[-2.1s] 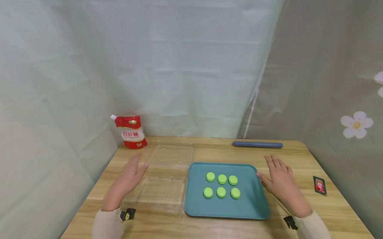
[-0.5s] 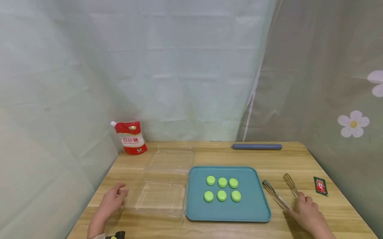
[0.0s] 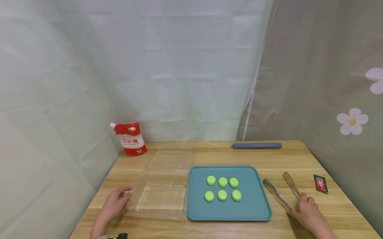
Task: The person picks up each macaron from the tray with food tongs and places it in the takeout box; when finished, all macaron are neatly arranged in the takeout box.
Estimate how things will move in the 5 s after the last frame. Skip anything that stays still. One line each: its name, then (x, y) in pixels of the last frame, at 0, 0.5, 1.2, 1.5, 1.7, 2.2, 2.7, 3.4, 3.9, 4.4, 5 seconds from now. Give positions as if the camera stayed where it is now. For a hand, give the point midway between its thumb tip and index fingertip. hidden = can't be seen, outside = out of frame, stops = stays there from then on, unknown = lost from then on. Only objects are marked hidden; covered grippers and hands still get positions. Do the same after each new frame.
metal food tongs: (288, 196) (289, 191) (287, 175) (282, 173) (276, 169) (262, 160) (249, 160) (234, 166) (230, 174) (229, 178) (229, 178)
right hand: (289, 207) (292, 202) (288, 182) (280, 179) (275, 176) (263, 167) (249, 166) (238, 176) (232, 183) (232, 187) (230, 187)

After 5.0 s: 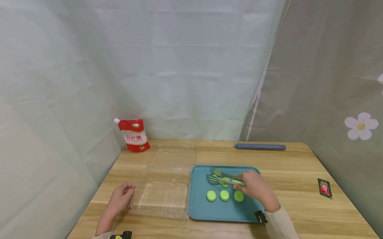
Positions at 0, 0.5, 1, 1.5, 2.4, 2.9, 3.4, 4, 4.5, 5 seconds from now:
metal food tongs: (233, 180) (231, 175) (227, 171) (220, 168) (198, 167) (187, 168) (175, 171) (171, 177) (170, 180) (170, 180)
green macaron: (214, 179) (214, 172) (210, 166) (203, 164) (182, 165) (170, 167) (157, 171) (155, 181) (153, 186) (153, 187)
right hand: (232, 188) (233, 184) (228, 180) (222, 177) (200, 174) (190, 176) (177, 178) (172, 184) (170, 188) (170, 188)

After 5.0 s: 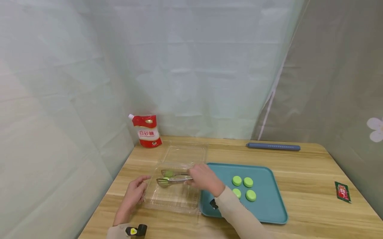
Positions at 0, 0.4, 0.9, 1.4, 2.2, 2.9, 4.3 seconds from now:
metal food tongs: (181, 177) (184, 175) (192, 171) (201, 169) (215, 173) (231, 175) (256, 186)
right hand: (182, 184) (185, 182) (190, 177) (199, 176) (214, 178) (230, 181) (254, 193)

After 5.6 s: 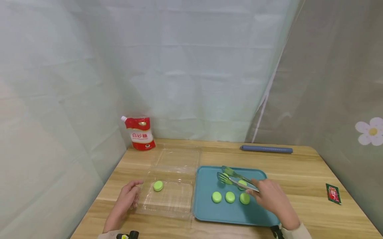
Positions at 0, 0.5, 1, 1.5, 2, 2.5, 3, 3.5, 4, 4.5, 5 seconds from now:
metal food tongs: (244, 183) (236, 178) (224, 174) (209, 174) (195, 179) (191, 182) (191, 182) (188, 187) (190, 185) (203, 185) (216, 183)
green macaron: (226, 177) (217, 172) (204, 169) (189, 170) (177, 178) (174, 183) (169, 192) (169, 191) (171, 187) stops
right hand: (242, 190) (236, 187) (224, 183) (208, 182) (195, 185) (191, 189) (190, 189) (188, 193) (190, 191) (201, 191) (215, 189)

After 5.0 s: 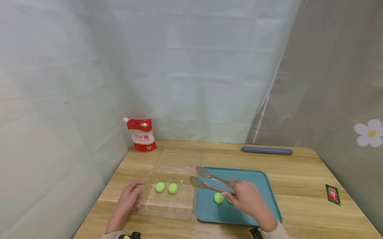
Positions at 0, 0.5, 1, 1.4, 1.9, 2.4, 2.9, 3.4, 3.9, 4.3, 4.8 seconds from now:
metal food tongs: (218, 184) (233, 186) (245, 190) (255, 191) (263, 193) (263, 192) (260, 192) (251, 186) (238, 182) (226, 179) (210, 179)
green macaron: (244, 186) (244, 186) (244, 186) (244, 186) (244, 186) (245, 185) (242, 184) (232, 179) (220, 175) (207, 173) (191, 174)
right hand: (217, 190) (232, 192) (244, 198) (254, 199) (262, 203) (263, 204) (261, 204) (251, 196) (239, 190) (227, 189) (210, 188)

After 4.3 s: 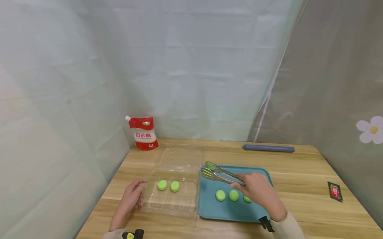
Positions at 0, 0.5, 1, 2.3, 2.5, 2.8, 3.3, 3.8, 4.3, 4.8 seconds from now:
metal food tongs: (228, 177) (212, 177) (207, 182) (202, 183) (202, 182) (204, 179) (216, 175) (236, 185) (239, 195) (240, 198)
green macaron: (209, 171) (193, 172) (189, 180) (189, 185) stops
right hand: (229, 187) (212, 185) (208, 189) (201, 192) (201, 192) (203, 188) (217, 180) (238, 197) (242, 204) (241, 206)

